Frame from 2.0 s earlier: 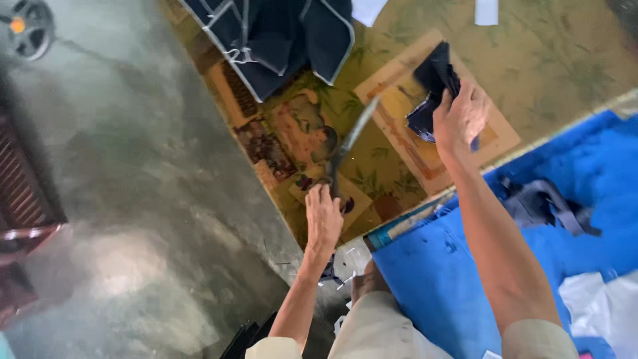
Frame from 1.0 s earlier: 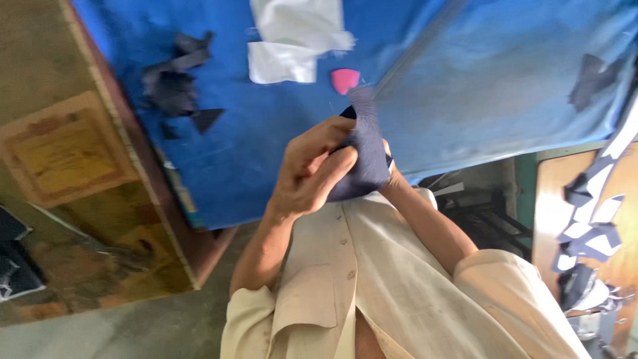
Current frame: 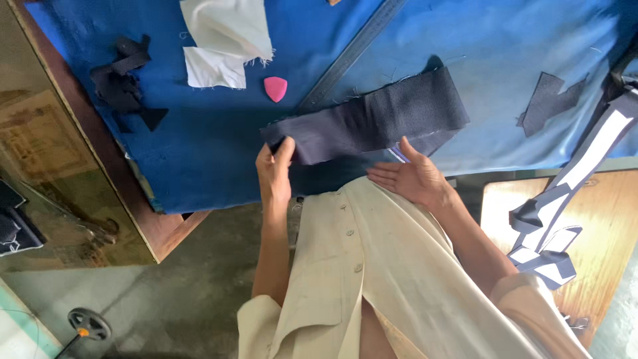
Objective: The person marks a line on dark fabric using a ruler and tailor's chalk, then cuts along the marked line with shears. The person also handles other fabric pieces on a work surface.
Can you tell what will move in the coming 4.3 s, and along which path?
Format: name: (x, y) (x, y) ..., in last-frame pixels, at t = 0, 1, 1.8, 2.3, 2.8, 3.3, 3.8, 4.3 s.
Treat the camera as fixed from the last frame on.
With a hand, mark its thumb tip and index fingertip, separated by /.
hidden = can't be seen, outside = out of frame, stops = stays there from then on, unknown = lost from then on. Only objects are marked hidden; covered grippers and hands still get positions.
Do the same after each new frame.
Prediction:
long dark fabric panel with striped selvedge: (367, 120) (387, 103) (395, 101) (382, 110) (393, 99) (399, 101) (400, 100) (396, 94)
long metal ruler: (354, 52) (354, 52) (354, 52) (354, 52) (354, 52) (346, 51) (325, 62) (325, 62)
left hand: (292, 139)/(293, 137) (275, 170)/(273, 185) (276, 170)/(274, 173) (280, 171)/(278, 176) (271, 166)/(268, 170) (287, 114)/(265, 108) (291, 163)/(299, 158) (284, 160)/(290, 151)
right hand: (407, 135)/(376, 166) (527, 36)/(530, 35) (519, 37)/(528, 41) unknown

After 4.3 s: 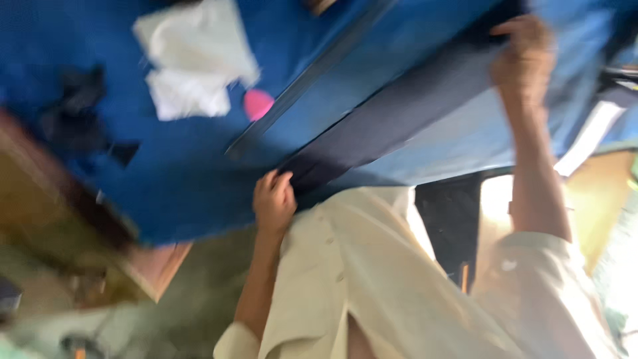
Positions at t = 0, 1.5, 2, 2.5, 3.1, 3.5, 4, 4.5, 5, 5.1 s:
large tailor's shears: hidden hidden hidden hidden (192, 206) (220, 200) (228, 200) (230, 199) (238, 194) (241, 193)
long dark fabric panel with striped selvedge: (399, 108) (390, 118) (390, 118) (355, 140) (340, 153) (338, 155) (334, 157) (336, 158) (342, 155) (344, 154)
right hand: (515, 57)/(496, 32) (300, 190)/(301, 191) (287, 188)/(287, 188) (280, 189)/(287, 201) (280, 188)/(282, 203) (282, 189)/(287, 206) (279, 189)/(278, 190) stops

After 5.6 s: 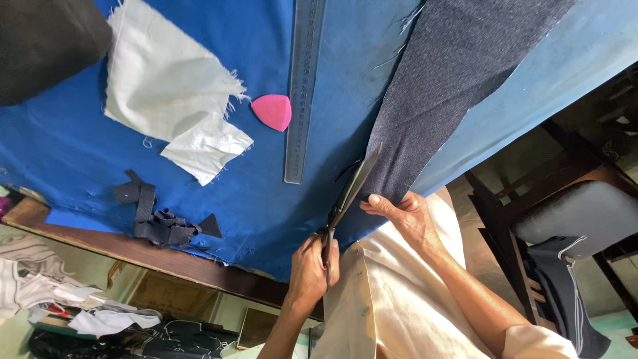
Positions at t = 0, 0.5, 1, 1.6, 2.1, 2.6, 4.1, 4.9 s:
large tailor's shears: (336, 214) (344, 202) (354, 186) (374, 161) (388, 140) (402, 119) (470, 1) outside
long dark fabric panel with striped selvedge: (439, 85) (452, 64) (477, 32) outside outside outside outside outside
left hand: (333, 241)/(330, 246) (341, 230)/(338, 234) (352, 215)/(349, 220) (374, 191)/(369, 199) (389, 173)/(381, 181) (406, 149)/(395, 164) (483, 34)/(468, 71) outside
right hand: (373, 200)/(371, 200) (373, 198)/(369, 199) (425, 173)/(441, 196) outside outside outside outside outside

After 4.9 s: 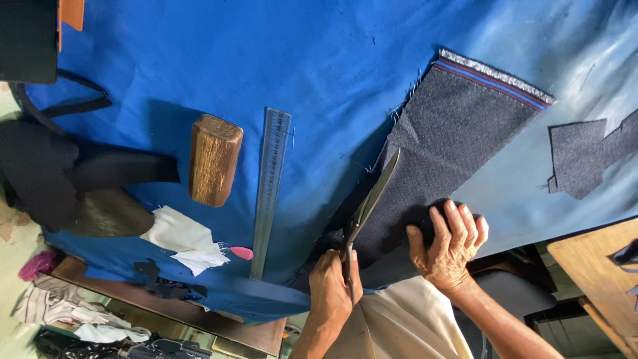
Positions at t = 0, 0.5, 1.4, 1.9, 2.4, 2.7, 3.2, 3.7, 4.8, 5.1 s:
large tailor's shears: (354, 227) (360, 216) (371, 201) (373, 203) (376, 200) (381, 195) (331, 268) (360, 270) (315, 275) (306, 275)
long dark fabric panel with striped selvedge: (424, 165) (420, 174) (420, 173) (417, 173) (412, 173) (414, 169) (374, 232) (362, 250) stops
thin dark fabric strip: hidden hidden hidden hidden hidden hidden (326, 219) (326, 219) (315, 220) (310, 225)
left hand: (353, 254)/(346, 269) (362, 245)/(354, 257) (372, 232)/(363, 247) (371, 241)/(366, 256) (377, 234)/(373, 251) (382, 236)/(368, 262) (339, 312)/(334, 309) (362, 315)/(353, 316) (323, 316)/(319, 331) (321, 315)/(318, 330)
right hand: (412, 227)/(433, 210) (412, 228)/(432, 210) (415, 228)/(432, 210) (416, 227)/(432, 211) (417, 228)/(433, 210) (418, 227)/(434, 211) (405, 232)/(421, 225) (432, 194)/(471, 189) (411, 229)/(425, 205) (436, 208)/(435, 196)

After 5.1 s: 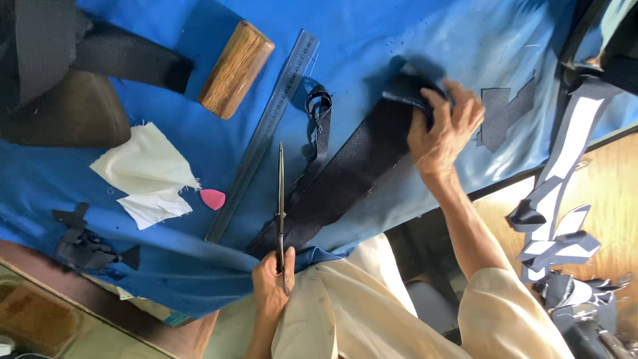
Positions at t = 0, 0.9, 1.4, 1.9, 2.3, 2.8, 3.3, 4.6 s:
large tailor's shears: (281, 214) (224, 255) (167, 286) (159, 288) (219, 304) (241, 292) (244, 289) (255, 279)
long dark fabric panel with striped selvedge: (354, 165) (303, 221) (303, 221) (303, 221) (303, 221) (282, 249) (281, 244) (288, 231)
thin dark fabric strip: (320, 125) (204, 165) (156, 182) stops
left hand: (292, 251)/(284, 272) (234, 284)/(232, 297) (184, 312)/(186, 312) (167, 312)/(169, 315) (200, 329)/(190, 336) (228, 316)/(219, 319) (234, 310)/(225, 314) (244, 301)/(235, 308)

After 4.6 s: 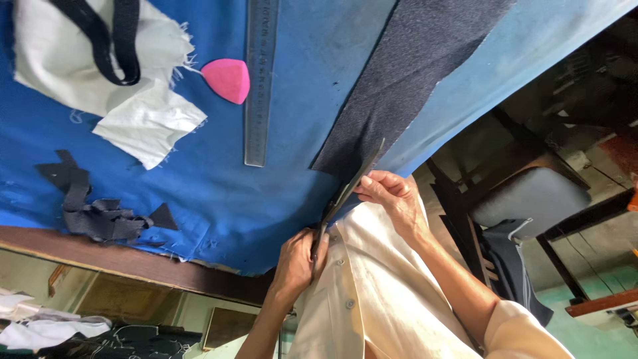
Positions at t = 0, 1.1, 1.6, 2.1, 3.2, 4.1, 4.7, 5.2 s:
large tailor's shears: (335, 204) (358, 177) (366, 166) (382, 145) (423, 93) (462, 44) outside outside
long dark fabric panel with striped selvedge: (401, 72) outside outside outside outside hidden hidden hidden
left hand: (329, 236)/(319, 247) (345, 213)/(335, 230) (358, 200)/(349, 216) (378, 183)/(369, 198) (419, 133)/(406, 157) (462, 85)/(443, 110) (504, 36)/(479, 68) (523, 7)/(495, 48)
right hand: (363, 178)/(361, 175) (368, 178)/(357, 176) (372, 173)/(360, 176) (479, 68)/(461, 68) (496, 34)/(484, 43) outside outside outside

